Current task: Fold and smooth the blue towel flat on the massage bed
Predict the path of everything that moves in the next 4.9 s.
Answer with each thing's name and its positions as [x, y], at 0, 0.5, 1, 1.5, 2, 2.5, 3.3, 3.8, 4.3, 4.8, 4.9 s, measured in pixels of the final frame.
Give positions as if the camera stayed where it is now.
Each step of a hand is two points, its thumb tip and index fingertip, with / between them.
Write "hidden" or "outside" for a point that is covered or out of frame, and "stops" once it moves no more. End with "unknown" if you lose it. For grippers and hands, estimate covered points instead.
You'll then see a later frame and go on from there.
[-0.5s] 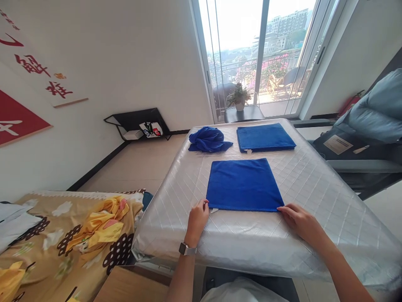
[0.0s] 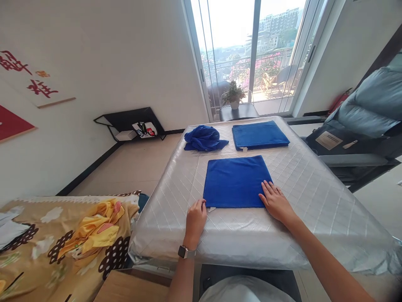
left hand: [205, 204]/[208, 202] [245, 196]/[247, 192] [238, 192]/[232, 180] unknown
right hand: [261, 194]/[261, 184] [261, 197]/[264, 183] [261, 197]/[265, 184] [261, 192]/[264, 181] [255, 174]/[259, 166] [256, 174]/[260, 166] [254, 165]/[257, 158] [253, 165]/[256, 158] [255, 165]/[258, 158] stops

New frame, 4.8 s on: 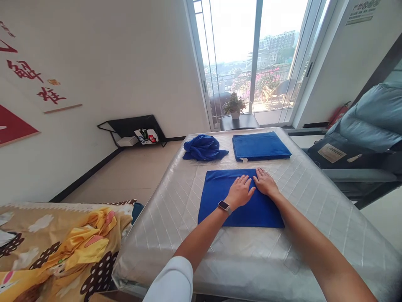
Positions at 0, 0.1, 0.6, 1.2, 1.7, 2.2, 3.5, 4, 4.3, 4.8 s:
blue towel: [236, 197] [236, 197] [236, 197] [236, 197] [239, 198] [238, 197] [236, 195] [252, 251] [237, 212] [238, 195]
left hand: [256, 188]/[253, 179] [263, 180]/[259, 172] [228, 175]/[224, 169] [216, 174]/[212, 170] [204, 171]/[207, 169] [207, 173]/[209, 172] [187, 164]/[184, 156] [175, 180]/[171, 173] [205, 173]/[203, 171] [210, 170]/[208, 168]
right hand: [254, 177]/[257, 169] [256, 178]/[256, 169] [254, 176]/[256, 169] [254, 176]/[256, 169] [261, 170]/[262, 166] [261, 167]/[262, 168] [306, 167]/[313, 157] [340, 181]/[353, 166] [267, 171]/[269, 169] [261, 166]/[259, 165]

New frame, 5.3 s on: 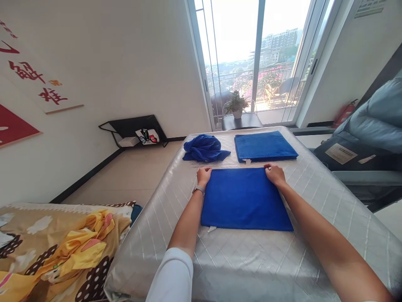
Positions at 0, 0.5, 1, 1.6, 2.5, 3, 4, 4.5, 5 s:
left hand: [212, 170]/[212, 169] [209, 170]/[211, 170] [265, 176]/[265, 171] [221, 174]/[213, 169] [272, 178]/[267, 171] [218, 183]/[210, 176] [265, 175]/[258, 170] [221, 175]/[213, 169] [247, 185]/[238, 175]
right hand: [267, 168]/[264, 167] [256, 174]/[259, 167] [259, 176]/[260, 167] [258, 173]/[261, 166] [261, 184]/[261, 172] [259, 179]/[262, 171] [259, 178]/[259, 169] [257, 175]/[260, 168] [261, 199]/[264, 187]

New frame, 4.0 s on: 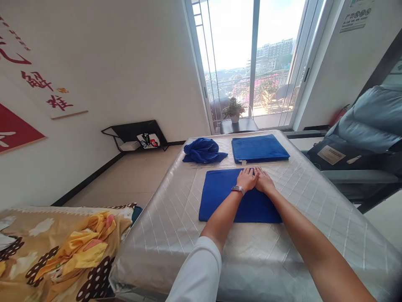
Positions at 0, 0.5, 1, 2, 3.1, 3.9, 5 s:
left hand: [259, 174]/[253, 169] [218, 175]/[211, 170] [241, 182]/[234, 174] [218, 209]/[209, 196] [218, 216]/[211, 200] [218, 217]/[211, 200] [236, 196]/[228, 185]
right hand: [253, 177]/[254, 169] [252, 174]/[255, 168] [255, 195]/[257, 185] [258, 205]/[261, 192] [261, 214]/[263, 199] [255, 194]/[258, 185] [257, 196]/[260, 186]

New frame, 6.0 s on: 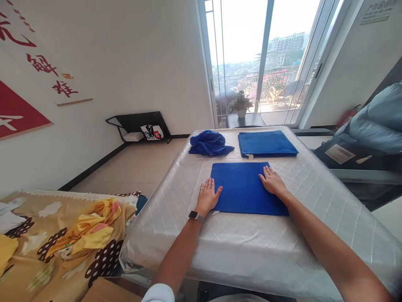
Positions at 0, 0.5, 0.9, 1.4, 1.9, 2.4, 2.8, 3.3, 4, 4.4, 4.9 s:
left hand: [222, 188]/[214, 179] [240, 187]/[231, 176] [269, 175]/[262, 168] [227, 173]/[218, 167] [228, 173]/[219, 167] [228, 173]/[219, 168] [246, 166]/[239, 161] [239, 167]/[232, 162] [225, 167]/[217, 163] [225, 167]/[217, 162] [267, 174]/[260, 167]

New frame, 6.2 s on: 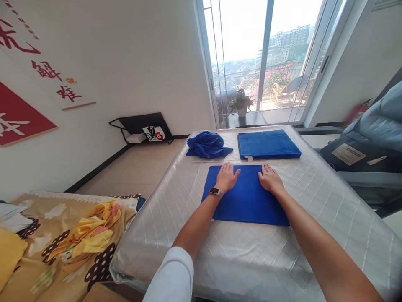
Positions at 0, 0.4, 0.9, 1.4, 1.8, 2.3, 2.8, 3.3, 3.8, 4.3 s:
left hand: [240, 171]/[233, 165] [259, 171]/[252, 166] [225, 171]/[217, 166] [225, 169]/[217, 165] [269, 180]/[264, 173] [220, 183]/[214, 175] [238, 183]/[228, 174] [243, 201]/[238, 187] [220, 206]/[214, 191] [282, 215]/[274, 197]
right hand: [259, 172]/[263, 166] [260, 173]/[264, 166] [260, 172]/[264, 166] [259, 180]/[264, 172] [261, 183]/[262, 173] [260, 179]/[264, 172] [261, 196]/[266, 185] [262, 197]/[266, 185] [266, 208]/[269, 194] [272, 217]/[269, 202]

